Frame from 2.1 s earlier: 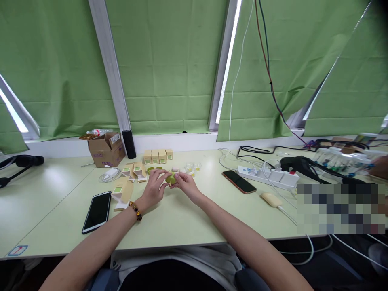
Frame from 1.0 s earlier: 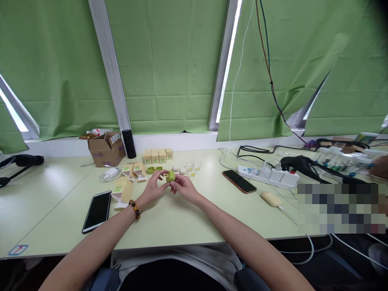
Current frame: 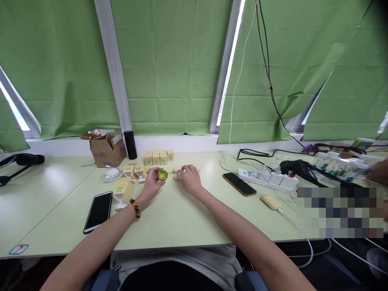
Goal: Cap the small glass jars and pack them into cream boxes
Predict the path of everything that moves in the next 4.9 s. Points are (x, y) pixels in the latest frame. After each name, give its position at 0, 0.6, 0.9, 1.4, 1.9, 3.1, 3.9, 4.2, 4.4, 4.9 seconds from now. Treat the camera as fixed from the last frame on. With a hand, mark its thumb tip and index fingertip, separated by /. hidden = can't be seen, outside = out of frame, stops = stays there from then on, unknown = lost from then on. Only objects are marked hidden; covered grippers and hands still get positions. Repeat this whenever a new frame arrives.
green jar cap: (162, 175) (159, 172) (160, 173) (160, 173) (165, 176) (168, 178) (170, 178) (169, 178) stops
left hand: (167, 181)/(161, 171) (163, 177)/(157, 169) (164, 178)/(158, 169) (165, 178)/(159, 169) (168, 182)/(164, 172) (170, 181)/(171, 171) (171, 183)/(173, 173) (174, 186)/(172, 170) (173, 183)/(168, 168) (171, 179)/(172, 182)
right hand: (181, 178)/(179, 173) (182, 173)/(178, 169) (176, 174)/(177, 168) (182, 174)/(178, 172) (176, 178)/(179, 171) (172, 179)/(171, 174) (173, 178)/(170, 178) (170, 179)/(169, 182) (171, 178)/(168, 183) (171, 184)/(169, 176)

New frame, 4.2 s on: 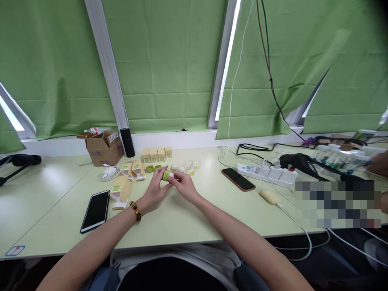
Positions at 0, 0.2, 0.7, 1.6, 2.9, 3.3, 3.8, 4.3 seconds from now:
left hand: (172, 183)/(170, 167) (170, 180)/(166, 166) (168, 176)/(170, 179) (169, 175)/(171, 171) (169, 176)/(171, 174) (164, 174)/(168, 175) (164, 176)/(165, 166) (168, 181)/(165, 167)
right hand: (167, 176)/(167, 180) (168, 176)/(166, 181) (169, 181)/(167, 174) (168, 180)/(165, 175) (168, 181)/(165, 171) (168, 180)/(167, 170) (171, 179)/(173, 165) (168, 182)/(170, 172)

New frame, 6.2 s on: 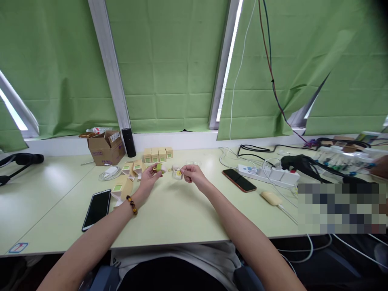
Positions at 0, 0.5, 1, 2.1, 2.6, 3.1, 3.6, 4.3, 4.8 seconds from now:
green jar cap: (159, 167) (158, 166) (158, 167) (164, 171) (167, 173) stops
white round jar insert: (164, 167) (162, 166) (163, 167) (169, 172) (171, 175) hidden hidden hidden hidden
small clear glass jar: (178, 174) (187, 171) (185, 173) (175, 175) (175, 176) (175, 175) (175, 175) (172, 173) (171, 174)
left hand: (162, 171)/(159, 164) (161, 170)/(158, 164) (161, 170)/(158, 164) (167, 177)/(165, 166) (168, 179)/(168, 168) (170, 181)/(166, 165) (173, 181)/(167, 170) (167, 174)/(162, 168) (166, 174)/(165, 169)
right hand: (180, 170)/(182, 174) (191, 164)/(187, 172) (190, 165)/(180, 163) (171, 181)/(173, 170) (170, 182)/(173, 171) (170, 181)/(173, 171) (172, 181)/(174, 170) (169, 183)/(172, 167) (171, 179)/(172, 168)

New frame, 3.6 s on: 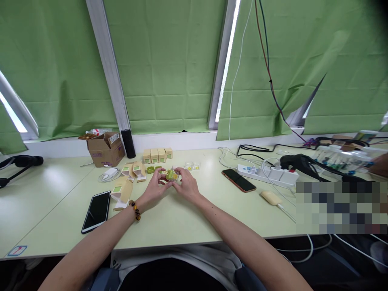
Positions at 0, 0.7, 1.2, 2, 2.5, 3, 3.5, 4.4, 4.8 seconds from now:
green jar cap: (170, 175) (168, 173) (168, 174) (169, 173) (169, 174) (174, 170) (180, 169) (175, 176) (176, 179)
small clear glass jar: (175, 176) (171, 174) (170, 175) (170, 174) (170, 178) (176, 173) (183, 172) (176, 180) (176, 183)
left hand: (173, 182)/(166, 171) (166, 175)/(161, 169) (166, 175)/(165, 170) (168, 180)/(166, 169) (169, 181)/(167, 171) (165, 180)/(165, 171) (167, 183)/(169, 179) (163, 182)/(165, 181) (152, 169)/(153, 168)
right hand: (172, 182)/(174, 171) (169, 184)/(171, 168) (170, 180)/(171, 169) (172, 178)/(172, 169) (168, 181)/(172, 170) (181, 170)/(179, 166) (185, 170)/(181, 165) (175, 183)/(177, 174) (171, 187)/(180, 174)

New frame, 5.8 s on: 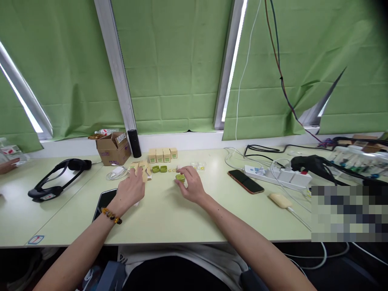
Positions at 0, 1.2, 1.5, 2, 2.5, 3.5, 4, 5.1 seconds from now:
cream carton with green label: (138, 173) (173, 167) (172, 169) (172, 181) (171, 184) (167, 167) (170, 169) (170, 171)
left hand: (143, 181)/(142, 169) (170, 173)/(165, 166) (171, 174)/(164, 166) (168, 181)/(170, 171) (167, 184)/(169, 185) (169, 174)/(167, 165) (170, 178)/(169, 168) (172, 177)/(170, 170)
right hand: (177, 181)/(175, 172) (179, 175)/(181, 167) (180, 174)/(183, 164) (182, 181)/(179, 169) (182, 180)/(183, 170) (177, 181)/(176, 169) stops

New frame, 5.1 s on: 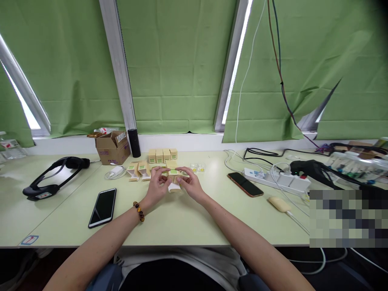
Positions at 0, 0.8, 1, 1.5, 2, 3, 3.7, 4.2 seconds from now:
left hand: (172, 178)/(170, 171) (171, 181)/(171, 166) (176, 187)/(171, 166) (170, 179)/(168, 169) (169, 177)/(167, 170) (172, 179)/(169, 170) (173, 180)/(163, 165) (166, 176)/(157, 163)

